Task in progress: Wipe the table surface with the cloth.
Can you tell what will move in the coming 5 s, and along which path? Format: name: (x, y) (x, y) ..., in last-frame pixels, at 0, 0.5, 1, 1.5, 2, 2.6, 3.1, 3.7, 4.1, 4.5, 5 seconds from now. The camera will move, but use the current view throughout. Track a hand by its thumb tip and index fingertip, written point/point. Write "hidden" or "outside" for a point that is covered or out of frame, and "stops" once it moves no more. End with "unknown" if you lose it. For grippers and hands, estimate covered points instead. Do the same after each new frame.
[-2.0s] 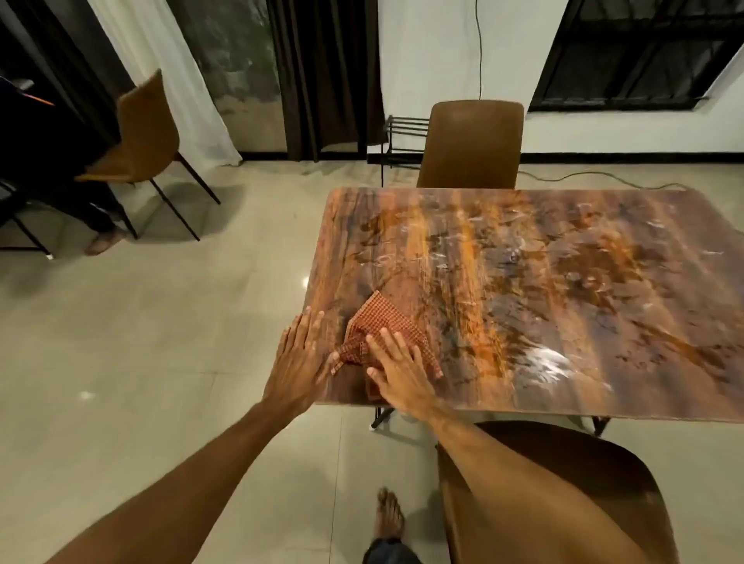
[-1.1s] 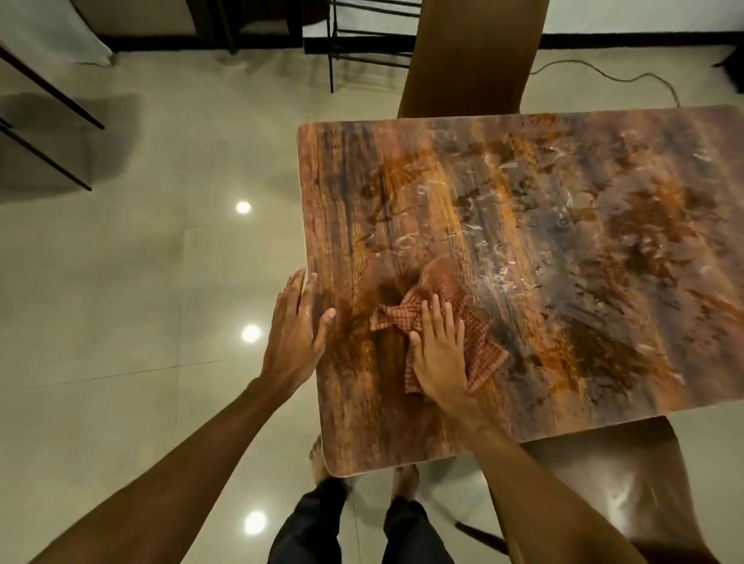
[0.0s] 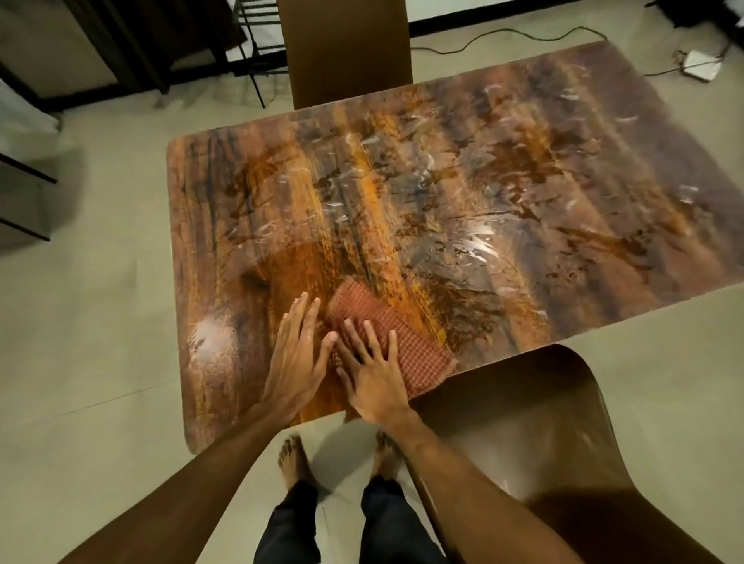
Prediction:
red checkered cloth: (384, 343) (361, 308) (292, 290) (261, 256) (300, 270) (267, 187) (206, 167) (202, 284) (203, 332) (205, 275) (230, 158)
left hand: (330, 331)/(315, 299) (301, 306)/(284, 278) (222, 286)/(207, 260) (151, 247)/(147, 226) (176, 218)/(178, 193) (179, 142)/(188, 127) (153, 113)/(164, 100) (136, 204)/(163, 184) (147, 263)/(180, 240) (155, 210)/(185, 192) (184, 96)/(207, 92)
right hand: (340, 370)/(342, 332) (322, 326)/(321, 296) (256, 309)/(251, 283) (239, 248)/(253, 226) (282, 261)/(306, 244) (245, 173)/(268, 161) (168, 165)/(191, 141) (184, 279)/(213, 266) (179, 331)/(215, 324) (175, 261)/(206, 249) (194, 155)/(225, 135)

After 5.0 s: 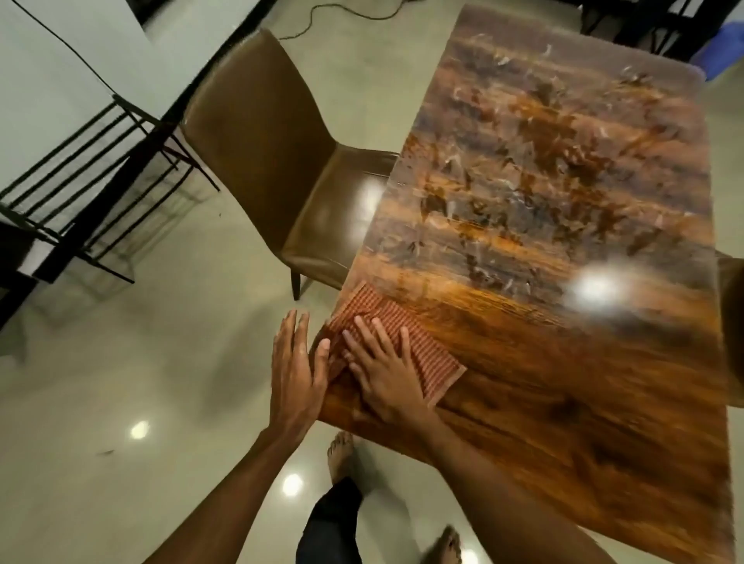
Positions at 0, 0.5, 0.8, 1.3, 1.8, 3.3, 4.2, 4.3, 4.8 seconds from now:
red checkered cloth: (387, 347) (363, 372) (437, 360) (589, 425) (677, 515) (651, 324) (392, 274) (392, 291) (362, 367)
left hand: (324, 340)/(304, 313) (305, 301)/(290, 280) (352, 331)/(335, 304) (526, 449)/(490, 404) (622, 493)/(574, 440) (585, 369)/(540, 338) (351, 303)/(326, 282) (348, 303)/(322, 282) (322, 375)/(292, 357)
right hand: (344, 385)/(348, 333) (306, 415)/(315, 352) (422, 370)/(431, 338) (571, 442)/(572, 403) (656, 545)/(650, 499) (626, 325)/(624, 298) (356, 297)/(350, 266) (360, 301)/(348, 273) (333, 415)/(310, 380)

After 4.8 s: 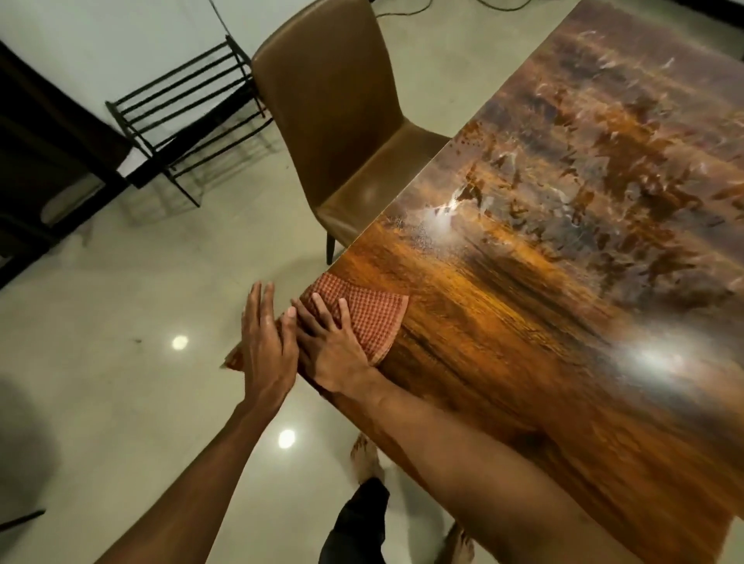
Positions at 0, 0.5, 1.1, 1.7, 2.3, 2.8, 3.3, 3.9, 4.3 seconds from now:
red checkered cloth: (337, 323) (490, 444) (605, 510) (684, 488) (729, 375) (640, 280) (575, 255) (490, 200) (433, 215)
left hand: (288, 309)/(271, 287) (421, 444)/(386, 405) (576, 526)/(529, 472) (663, 563)/(580, 503) outside/(693, 403) (607, 349)/(561, 326) (527, 310)/(485, 296) (481, 268)/(451, 257) (483, 265)/(449, 257)
right hand: (294, 355)/(286, 318) (475, 478)/(456, 437) (554, 550)/(534, 499) (662, 542)/(640, 490) (730, 404)/(705, 368) (620, 291)/(604, 263) (549, 280)/(527, 254) (468, 216)/(454, 190) (420, 230)/(397, 212)

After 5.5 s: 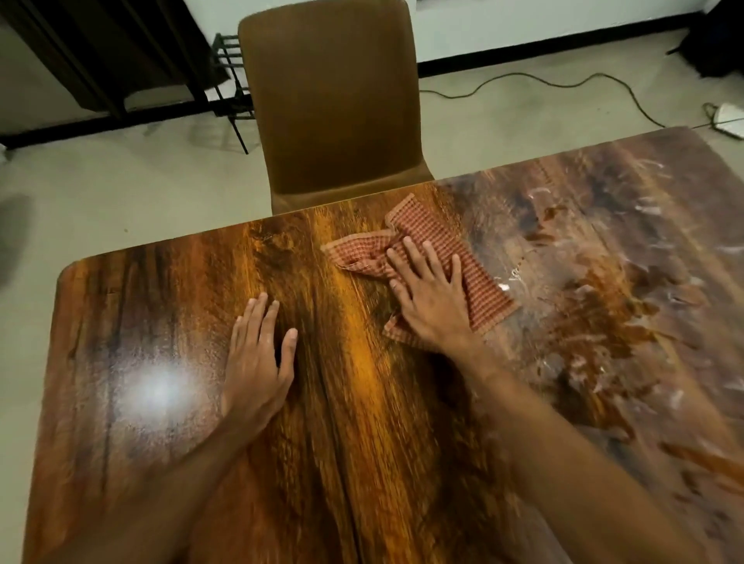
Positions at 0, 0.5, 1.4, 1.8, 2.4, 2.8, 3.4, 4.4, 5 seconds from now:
red checkered cloth: (424, 267) (454, 284) (427, 267) (451, 403) outside outside outside outside (640, 530)
left hand: (289, 331)/(272, 303) (290, 330)/(272, 303) (291, 330)/(274, 303) (291, 348)/(277, 320) (255, 556)/(257, 502) outside outside outside outside
right hand: (396, 280)/(396, 247) (418, 284)/(428, 250) (408, 280)/(406, 251) (418, 424)/(415, 378) outside/(381, 523) outside outside outside/(608, 541) (609, 563)/(578, 508)

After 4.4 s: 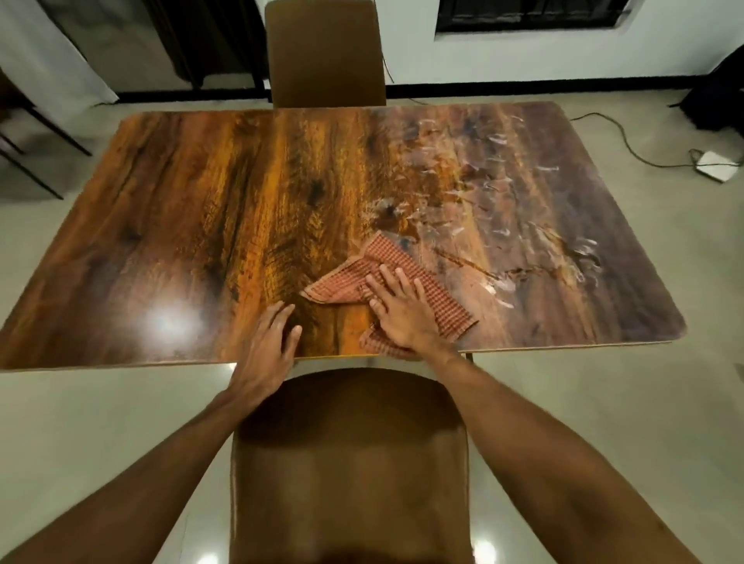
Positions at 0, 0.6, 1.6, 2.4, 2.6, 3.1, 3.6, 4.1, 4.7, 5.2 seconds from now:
red checkered cloth: (389, 293) (391, 269) (372, 167) (413, 119) (410, 129) (419, 169) (422, 247) (491, 308) (454, 175) (430, 135)
left hand: (298, 329)/(291, 308) (279, 324)/(263, 308) (335, 223)/(311, 220) (376, 154)/(355, 154) (388, 155)/(367, 155) (387, 204)/(364, 208) (424, 318)/(394, 320) (449, 362)/(418, 365) (471, 234)/(442, 245) (452, 168)/(429, 177)
right hand: (374, 299)/(372, 274) (364, 279)/(360, 255) (357, 172)/(344, 160) (396, 113)/(392, 102) (395, 138)/(384, 126) (414, 183)/(395, 173) (420, 264)/(395, 252) (509, 344)/(474, 342) (456, 191)/(432, 182) (433, 149)/(411, 140)

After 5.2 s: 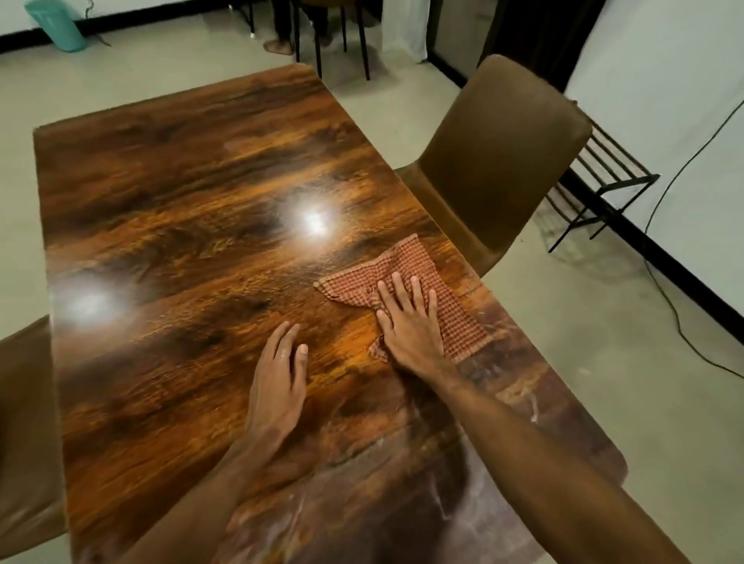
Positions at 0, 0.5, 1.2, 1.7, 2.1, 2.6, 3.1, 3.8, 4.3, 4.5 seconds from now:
red checkered cloth: (405, 299) (487, 338) (202, 500) outside outside (453, 459) (531, 437) outside outside outside
left hand: (303, 344)/(295, 324) (348, 348)/(341, 326) (64, 534)/(74, 494) outside outside (316, 535)/(304, 492) (339, 536)/(324, 491) outside outside outside
right hand: (382, 312)/(384, 282) (467, 335)/(478, 305) (158, 548)/(152, 499) outside outside (436, 471)/(430, 425) (507, 446)/(507, 406) outside outside outside

